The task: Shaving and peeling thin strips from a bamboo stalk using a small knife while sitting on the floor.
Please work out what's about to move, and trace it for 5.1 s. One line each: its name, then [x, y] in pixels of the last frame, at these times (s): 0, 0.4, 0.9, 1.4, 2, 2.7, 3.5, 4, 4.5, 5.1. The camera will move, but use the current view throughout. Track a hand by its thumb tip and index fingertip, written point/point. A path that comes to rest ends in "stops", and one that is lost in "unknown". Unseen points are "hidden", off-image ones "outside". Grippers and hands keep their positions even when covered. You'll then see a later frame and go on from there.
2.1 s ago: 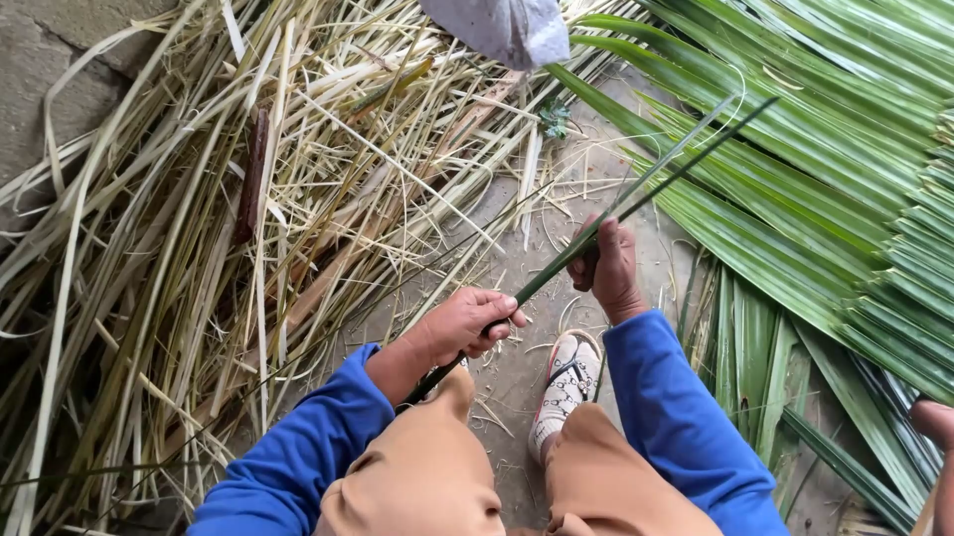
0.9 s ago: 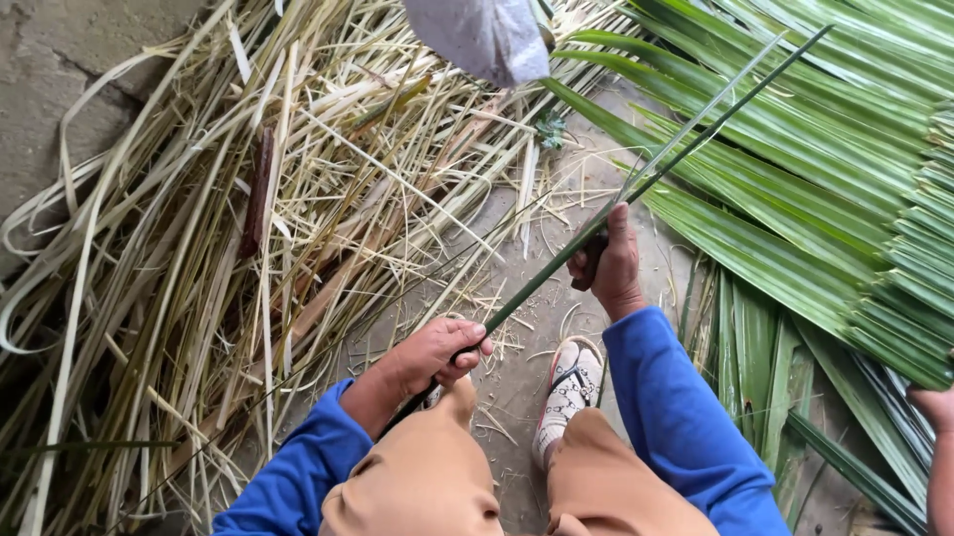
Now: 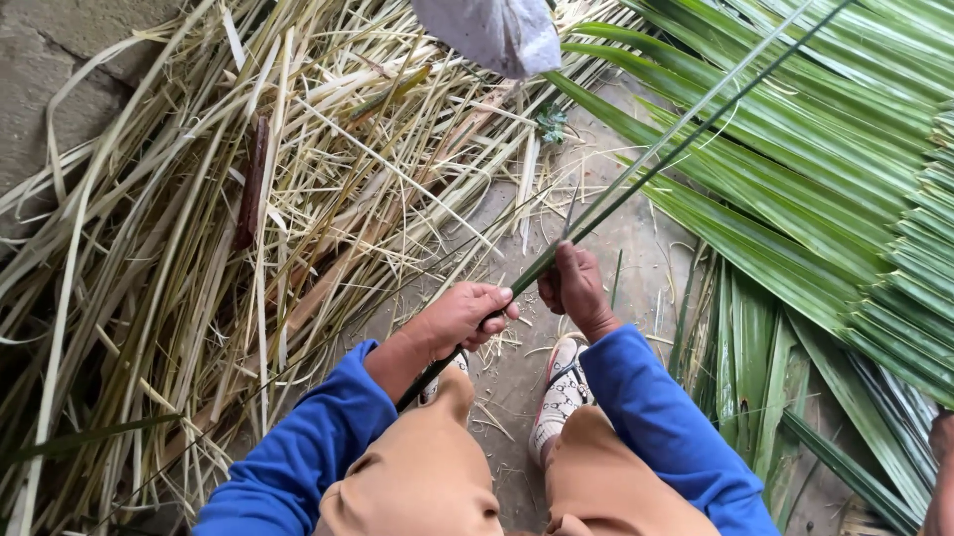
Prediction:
small knife with wooden handle: [562, 247] [612, 233] [602, 244] [583, 240] [569, 256] [620, 216] [599, 230] [570, 268] [648, 223] [643, 220]
long green-skinned bamboo strip: [574, 238] [588, 241] [600, 230] [601, 220] [599, 221] [608, 214] [618, 206] [606, 218] [637, 215] [644, 210]
left hand: [507, 289]/[513, 311] [470, 338]/[476, 352] [486, 324]/[492, 345] [497, 307]/[503, 329] [512, 292]/[518, 314] [468, 332]/[478, 359] [501, 300]/[504, 330] [515, 284]/[520, 314] [475, 334]/[479, 357] [493, 314]/[491, 343]
right hand: [569, 235]/[550, 285] [653, 201]/[609, 232] [629, 205]/[596, 243] [559, 245]/[575, 257] [540, 263]/[559, 272] [636, 192]/[611, 226] [583, 235]/[585, 245] [597, 230]/[559, 274] [693, 186]/[654, 216] [627, 218]/[627, 238]

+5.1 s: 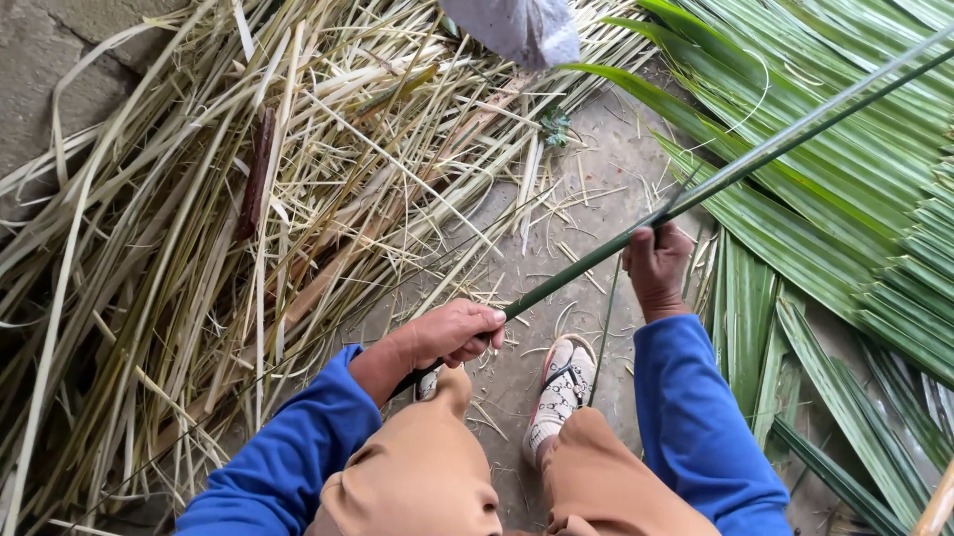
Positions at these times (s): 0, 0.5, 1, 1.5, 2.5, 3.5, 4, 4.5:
small knife with wooden handle: [654, 228] [624, 247] [600, 255] [630, 235] [642, 230] [617, 250] [574, 267] [666, 206]
long green-skinned bamboo strip: [656, 217] [651, 223] [649, 215] [650, 206] [660, 212] [654, 220] [628, 224] [622, 228]
left hand: [501, 314]/[498, 343] [513, 308]/[511, 336] [520, 302]/[518, 328] [502, 311]/[504, 343] [503, 302]/[500, 331] [521, 300]/[518, 330] [530, 290]/[529, 322] [456, 334]/[457, 352]
right hand: [638, 225]/[637, 245] [640, 231]/[612, 263] [611, 245]/[582, 278] [653, 208]/[620, 246] [636, 218]/[626, 248] [617, 241]/[608, 268] [567, 269]/[559, 291] [663, 198]/[651, 230]

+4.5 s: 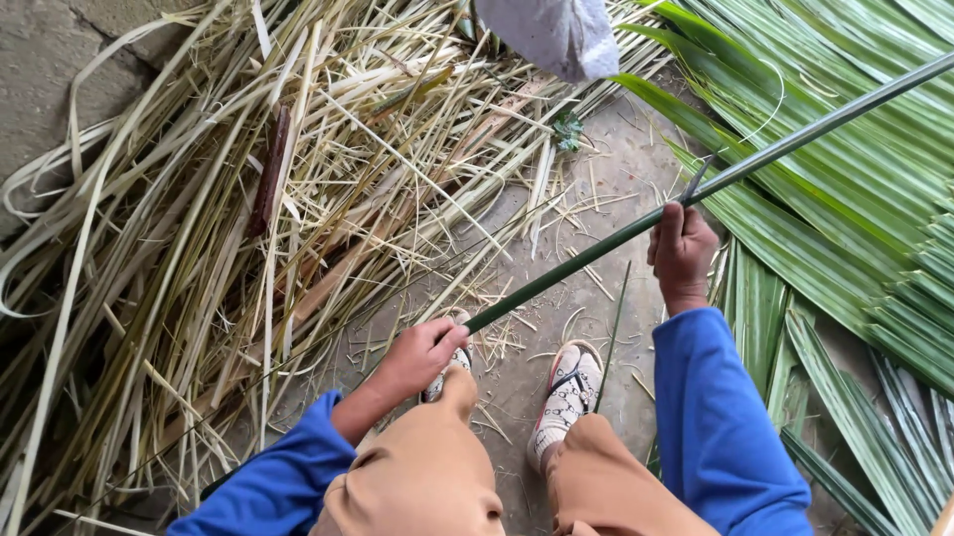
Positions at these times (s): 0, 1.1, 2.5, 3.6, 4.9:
small knife with wooden handle: [678, 208] [652, 233] [617, 229] [665, 241] [615, 238]
long green-skinned bamboo strip: [634, 229] [642, 234] [628, 216] [614, 255] [643, 204]
left hand: [463, 331]/[464, 349] [503, 321]/[497, 343] [562, 280]/[554, 271] [468, 332]/[462, 365] [551, 277]/[554, 309]
right hand: [675, 201]/[662, 233] [659, 210]/[631, 256] [617, 220]/[601, 261] [699, 202]/[658, 248] [621, 228]/[603, 270]

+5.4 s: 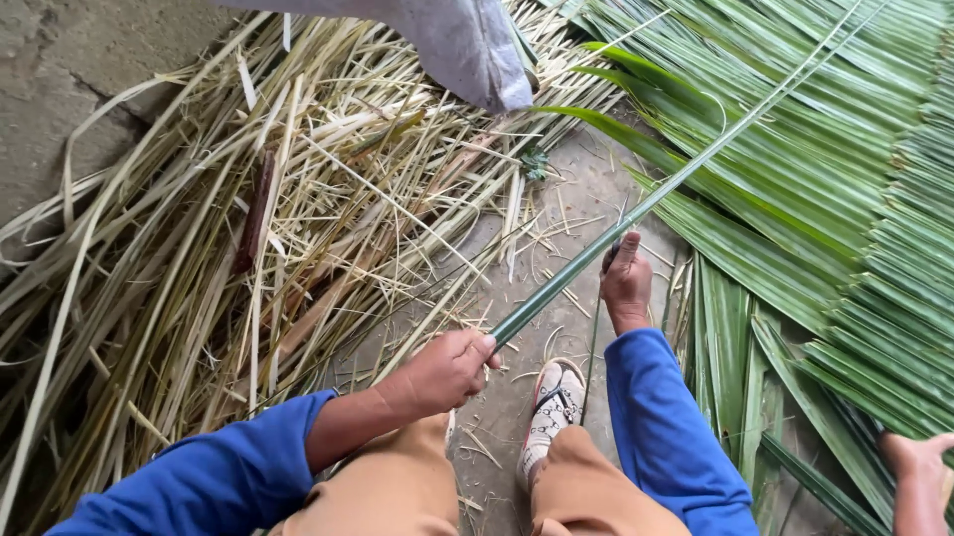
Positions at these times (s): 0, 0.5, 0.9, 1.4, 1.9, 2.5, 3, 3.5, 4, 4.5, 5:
small knife with wooden handle: [613, 250] [597, 268] [572, 292] [562, 330] [579, 360] [549, 368] [582, 355] [549, 376] [565, 350] [610, 296] [631, 271]
long green-skinned bamboo strip: [626, 223] [634, 217] [630, 219] [635, 222] [645, 226] [645, 244] [618, 243] [623, 257] [616, 258] [600, 263] [595, 257]
long pale bamboo strip: hidden hidden hidden hidden [717, 202] [656, 205] stops
left hand: [487, 336]/[495, 365] [509, 337]/[521, 364] [506, 336]/[521, 362] [517, 338]/[534, 364] [506, 392]/[503, 405] [512, 369]/[508, 359] [501, 330]/[505, 333] [511, 342]/[518, 354] [500, 343]/[493, 351] [419, 380]/[416, 387] [318, 455]/[324, 448]
right hand: [637, 230]/[604, 273] [612, 249]/[588, 295] [580, 277]/[562, 324] [587, 299]/[553, 348] [580, 324]/[571, 373] [527, 368]/[543, 378] [587, 335]/[567, 352] [534, 346]/[526, 338] [550, 316]/[546, 314] [605, 270]/[604, 270] [625, 244]/[614, 243]

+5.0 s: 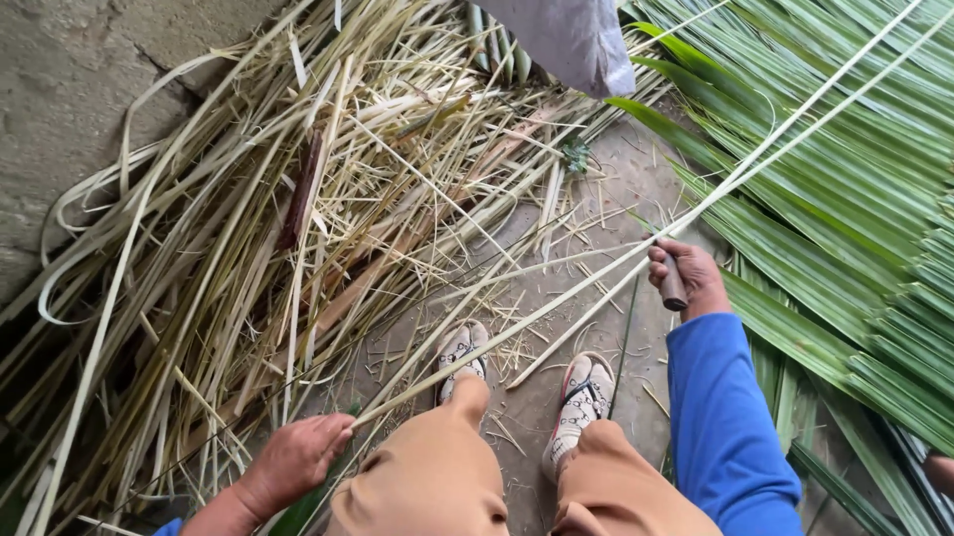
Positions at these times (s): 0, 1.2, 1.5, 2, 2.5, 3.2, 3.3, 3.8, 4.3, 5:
small knife with wooden handle: [666, 268] [607, 272] [559, 309] [564, 319] [531, 312] [593, 280] [594, 287] [570, 301] [553, 322] [582, 284]
long green-skinned bamboo strip: [634, 252] [565, 264] [529, 301] [521, 318] [489, 306] [505, 331] [510, 325] [501, 327] [503, 324] [455, 367]
left hand: [346, 431]/[351, 425] [224, 535]/[235, 516] [287, 492]/[295, 479] [437, 394]/[446, 394] [323, 488]/[328, 489] [523, 434]/[529, 456] [529, 440]/[531, 454] [523, 445]/[518, 425] [486, 340]/[496, 341] [397, 426]/[407, 431]
right hand: [662, 241]/[651, 239] [598, 246]/[599, 245] [553, 284]/[552, 282] [558, 293]/[554, 293] [522, 288]/[516, 284] [591, 256]/[583, 254] [591, 259]/[584, 257] [566, 276]/[564, 275] [543, 295]/[540, 291] [576, 260]/[567, 250]

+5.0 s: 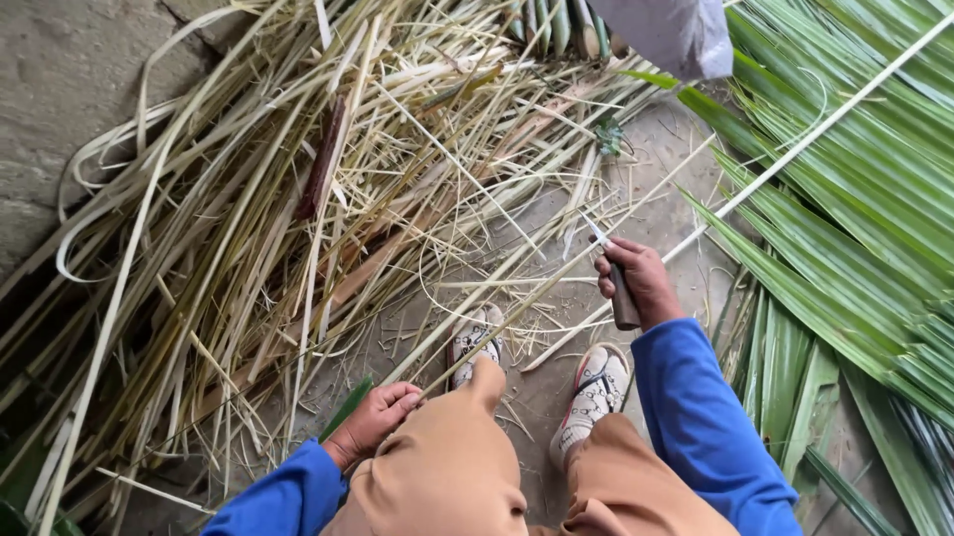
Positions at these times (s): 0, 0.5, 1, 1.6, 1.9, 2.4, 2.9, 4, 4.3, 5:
small knife with wooden handle: [614, 272] [734, 232] [866, 197] [639, 338] [629, 355] [622, 364] [616, 367] [608, 382] [611, 389] [658, 377]
long green-skinned bamboo strip: [477, 347] [445, 387] [399, 397] hidden hidden hidden hidden hidden hidden hidden
thin curled bamboo shaving: [514, 281] [514, 281] [514, 281] [514, 281] [520, 283] [492, 242] hidden [344, 123] stops
left hand: [415, 400]/[425, 406] [384, 427]/[391, 436] [358, 430]/[362, 437] [449, 303]/[469, 270] [455, 294]/[468, 279] [457, 271]/[444, 258] [395, 226]/[392, 183] [544, 293]/[541, 289] [543, 381]/[534, 357] [596, 356]/[592, 356]
right hand: [611, 247]/[601, 236] [736, 196]/[715, 187] [886, 153]/[880, 136] [633, 320]/[628, 302] [623, 338]/[621, 322] [615, 345]/[613, 330] [609, 348]/[608, 335] [605, 355]/[603, 354] [608, 371]/[603, 367] [663, 353]/[652, 337]

